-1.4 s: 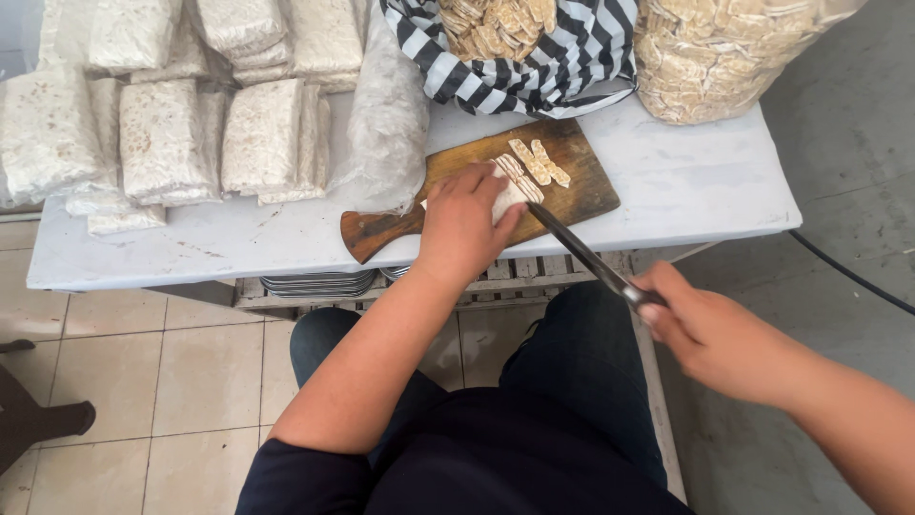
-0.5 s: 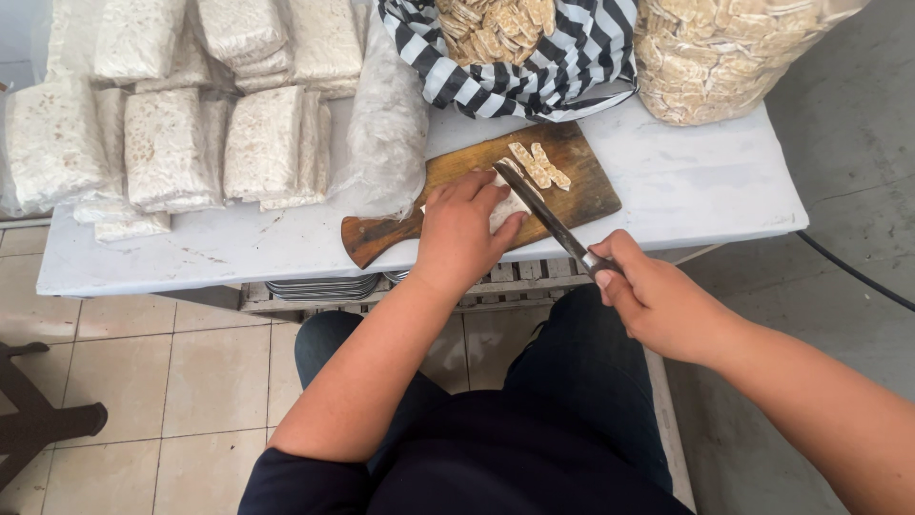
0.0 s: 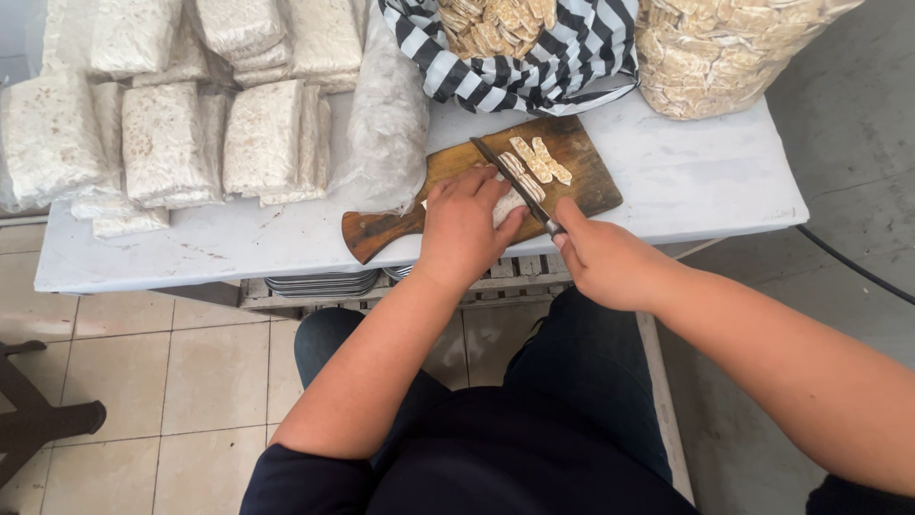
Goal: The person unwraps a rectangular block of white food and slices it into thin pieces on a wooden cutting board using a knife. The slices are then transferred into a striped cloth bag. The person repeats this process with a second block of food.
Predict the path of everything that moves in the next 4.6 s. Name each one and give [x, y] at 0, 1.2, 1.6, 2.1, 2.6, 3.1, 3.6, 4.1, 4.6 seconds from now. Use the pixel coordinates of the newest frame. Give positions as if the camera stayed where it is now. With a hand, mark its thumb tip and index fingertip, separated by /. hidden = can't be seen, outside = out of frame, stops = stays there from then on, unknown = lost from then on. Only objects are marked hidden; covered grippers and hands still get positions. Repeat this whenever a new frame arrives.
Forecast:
kitchen knife with dark handle: [526, 197] [533, 211] [591, 268] [560, 233] [535, 217] [553, 228] [558, 201] [560, 210] [537, 193]
right hand: [559, 244]/[565, 228] [563, 249]/[569, 234] [630, 320]/[634, 311] [598, 280]/[599, 265] [569, 261]/[571, 245] [585, 275]/[588, 263] [592, 242]/[588, 225] [603, 259]/[601, 241] [571, 237]/[575, 223]

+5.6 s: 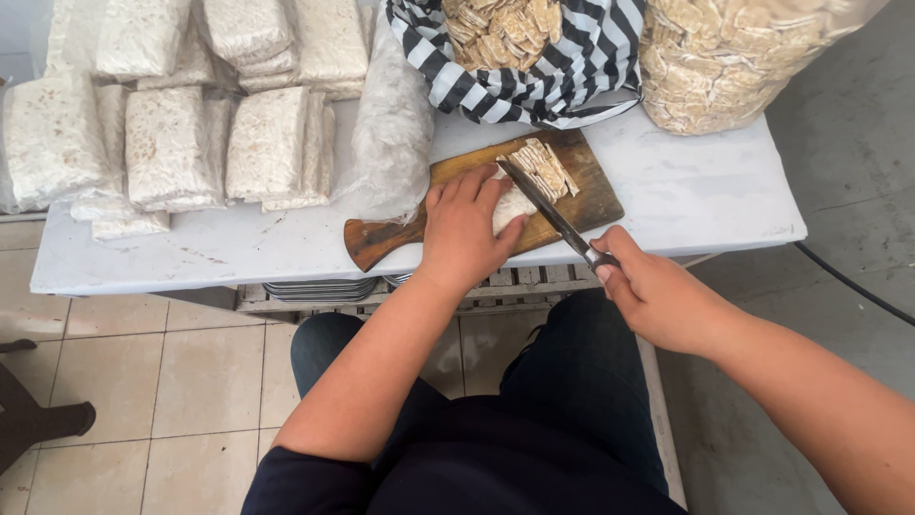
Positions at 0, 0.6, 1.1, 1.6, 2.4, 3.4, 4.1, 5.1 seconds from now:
kitchen knife with dark handle: [560, 223] [591, 260] [564, 231] [566, 243] [544, 217] [555, 231] [600, 274] [579, 264]
right hand: [600, 271]/[599, 255] [633, 307]/[627, 292] [607, 281]/[603, 265] [595, 281]/[595, 267] [580, 258]/[580, 246] [596, 276]/[593, 262] [641, 317]/[634, 298] [615, 309]/[615, 296]

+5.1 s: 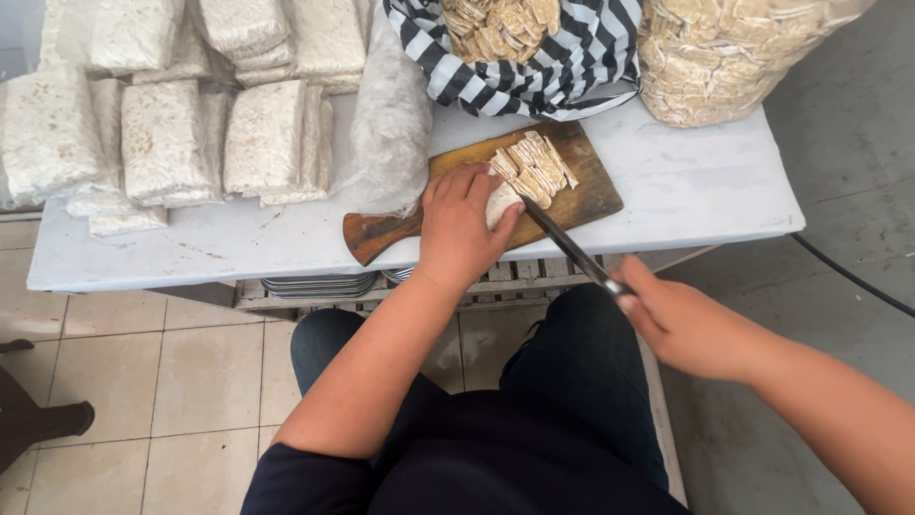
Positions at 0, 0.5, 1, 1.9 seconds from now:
kitchen knife with dark handle: [580, 256] [556, 224] [544, 222] [539, 214]
right hand: [617, 300]/[617, 287] [597, 270]/[594, 254] [575, 260]/[576, 247] [577, 258]/[580, 246]

